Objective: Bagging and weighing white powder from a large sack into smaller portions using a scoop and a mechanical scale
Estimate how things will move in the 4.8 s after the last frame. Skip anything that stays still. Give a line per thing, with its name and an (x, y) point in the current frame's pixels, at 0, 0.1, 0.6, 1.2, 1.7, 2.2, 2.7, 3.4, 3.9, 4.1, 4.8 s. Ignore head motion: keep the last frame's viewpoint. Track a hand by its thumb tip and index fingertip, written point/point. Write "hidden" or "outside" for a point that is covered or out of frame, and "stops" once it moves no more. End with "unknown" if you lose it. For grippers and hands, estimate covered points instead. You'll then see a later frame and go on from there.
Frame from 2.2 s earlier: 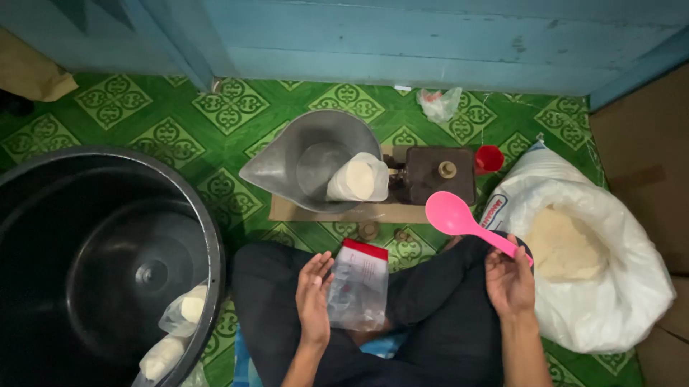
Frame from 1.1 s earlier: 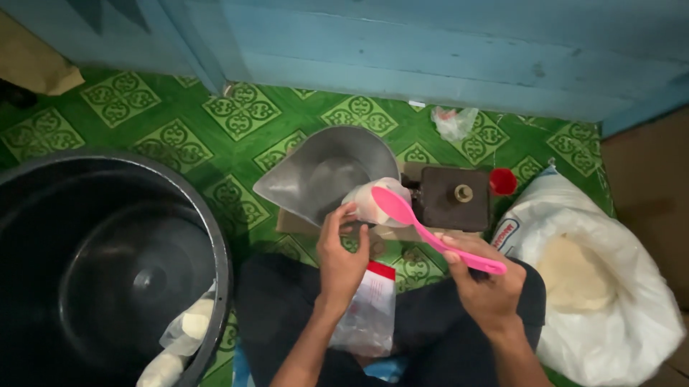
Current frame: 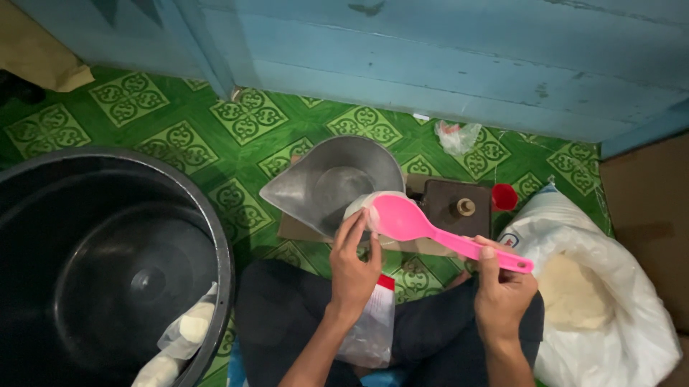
pink plastic scoop: (436, 232) (437, 233) (445, 236) (465, 234) stops
left hand: (374, 235)/(366, 209) (373, 234)/(367, 211) (371, 229)/(370, 212) (361, 253)/(357, 235) (354, 256)/(357, 256) (352, 247)/(358, 250) stops
right hand: (489, 247)/(478, 238) (491, 247)/(480, 241) (500, 250)/(487, 242) (530, 255)/(517, 245) stops

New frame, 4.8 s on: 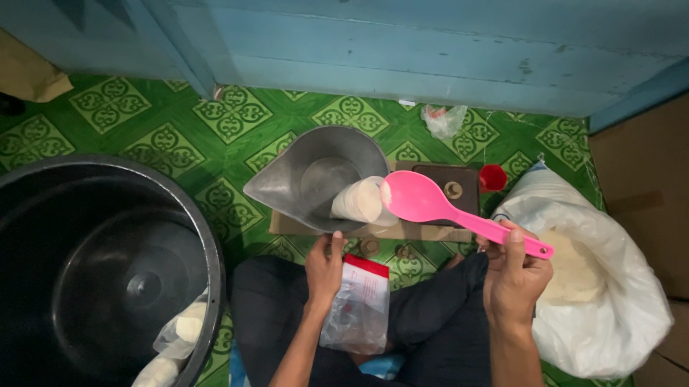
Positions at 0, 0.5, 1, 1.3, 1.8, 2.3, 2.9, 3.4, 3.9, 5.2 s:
pink plastic scoop: (452, 213) (455, 213) (447, 219) (445, 219) (444, 217) (456, 211) (468, 213) (543, 236) (618, 290) (560, 264)
left hand: (337, 234)/(344, 241) (336, 236)/(344, 242) (335, 237)/(343, 242) (335, 237)/(342, 242) (334, 237)/(342, 242) (336, 239)/(343, 246) (325, 260)/(332, 259) (328, 271)/(332, 283) (314, 264)/(320, 278) (348, 265)/(353, 262)
right hand: (515, 232)/(502, 223) (519, 234)/(506, 224) (503, 236)/(494, 230) (497, 238)/(490, 232) (501, 236)/(494, 228) (522, 234)/(512, 226) (536, 234)/(524, 228) (613, 267)/(599, 260) (641, 316)/(642, 311) (549, 268)/(544, 264)

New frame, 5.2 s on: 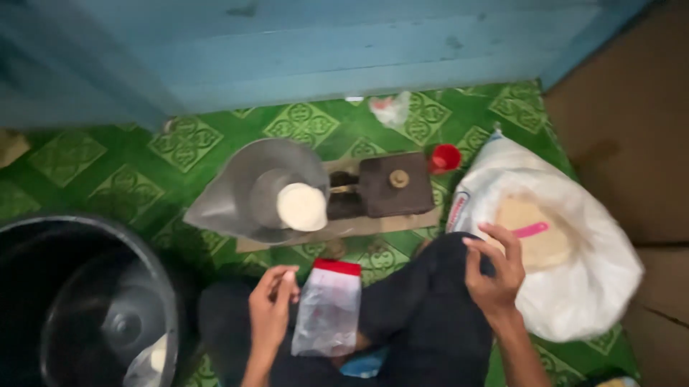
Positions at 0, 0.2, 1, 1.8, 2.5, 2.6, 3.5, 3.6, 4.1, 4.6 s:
small bag of white powder: (301, 206) (301, 206) (300, 206) (298, 206) (224, 238) (199, 257) outside (17, 375) (122, 306) (147, 291)
left hand: (290, 276)/(297, 272) (281, 250)/(276, 238) (282, 220)/(274, 203) (275, 224)/(274, 210) (207, 278)/(168, 230) (209, 312)/(134, 240) outside outside (107, 318)/(113, 322) (134, 308)/(146, 303)
right hand: (477, 245)/(470, 242) (387, 211)/(381, 210) (306, 190)/(308, 187) (309, 186)/(311, 185) (218, 218)/(211, 210) (190, 240)/(182, 229) (140, 351)/(144, 326) (202, 313)/(216, 297) (418, 256)/(427, 251) (359, 304)/(365, 300)

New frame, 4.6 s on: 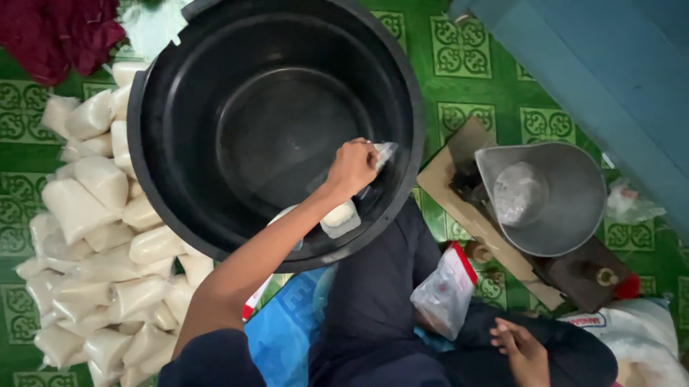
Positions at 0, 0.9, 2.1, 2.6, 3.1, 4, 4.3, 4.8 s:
red-topped pack of plastic bags: (446, 291) (448, 290) (482, 286) (469, 276) (457, 268) (456, 266) (453, 263) (470, 285)
left hand: (363, 162)/(374, 168) (440, 259)/(437, 262) (492, 322)/(500, 295) (493, 325)/(505, 295) (477, 324)/(496, 294) (481, 331)/(503, 303) (482, 328)/(503, 299) (483, 320)/(501, 284)
right hand: (503, 324)/(498, 321) (466, 334)/(478, 320) (528, 318)/(534, 316) (501, 293)/(508, 288) (479, 281)/(483, 273) (475, 282)/(476, 267) (456, 288)/(461, 279) (548, 337)/(545, 327)

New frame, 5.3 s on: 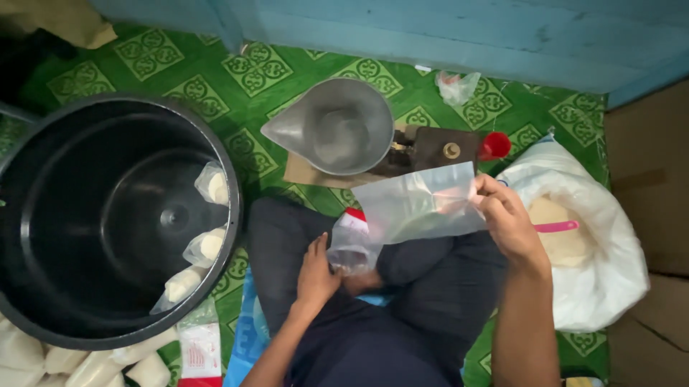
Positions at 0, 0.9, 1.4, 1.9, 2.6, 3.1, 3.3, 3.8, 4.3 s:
pink plastic scoop: (552, 227) (552, 227) (552, 227) (552, 227) (552, 227) (552, 227) (554, 234) (559, 252) (548, 217)
clear plastic bag: (420, 203) (436, 223) (439, 228) (477, 216) (517, 186) (531, 192) (516, 181) (544, 169) (521, 193)
left hand: (342, 271)/(325, 234) (378, 228)/(368, 212) (417, 224)/(393, 187) (489, 214)/(481, 208) (509, 202)/(519, 209) (523, 204)/(537, 198) (533, 202)/(553, 189) (562, 204)/(590, 190) (548, 213)/(565, 206)
right hand: (473, 200)/(465, 197) (490, 218)/(485, 221) (480, 230)/(481, 226) (479, 221)/(481, 218) (543, 203)/(547, 202) (564, 203)/(572, 203) (566, 193)/(563, 193) (566, 282)/(576, 265) (547, 240)/(549, 235)

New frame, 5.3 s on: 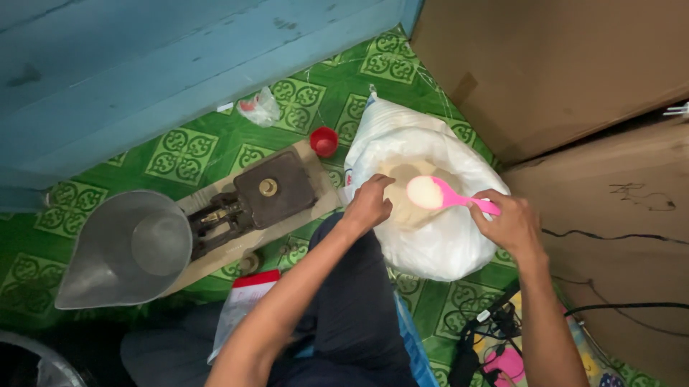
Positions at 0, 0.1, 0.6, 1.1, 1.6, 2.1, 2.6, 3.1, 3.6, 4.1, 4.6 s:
pink plastic scoop: (450, 198) (445, 199) (427, 196) (404, 204) (436, 190) (424, 208) (414, 205) stops
clear plastic bag: (347, 197) (347, 197) (353, 199) (388, 206) (387, 206) (388, 215) (386, 220) (381, 213) (383, 216) (386, 217) (389, 218)
red plastic cup: (323, 141) (323, 141) (323, 141) (323, 141) (323, 141) (323, 141) (323, 141) (327, 121) (367, 98) (432, 160) (453, 177)
left hand: (387, 200)/(394, 180) (389, 201)/(396, 181) (389, 203)/(400, 181) (386, 208)/(396, 182) (387, 208)/(394, 184) (381, 227)/(390, 201) (384, 224)/(390, 205) (378, 214)/(384, 198) (381, 220)/(387, 203) (379, 223)/(391, 204) (380, 222)/(393, 204)
right hand: (473, 206)/(476, 198) (468, 206)/(471, 198) (441, 195)/(447, 189) (412, 193)/(421, 186) (449, 185)/(462, 188) (432, 221)/(440, 218) (346, 151)/(346, 123) (325, 137)/(322, 112) (358, 121)/(365, 66) (409, 181)/(449, 130) (433, 197)/(481, 149)

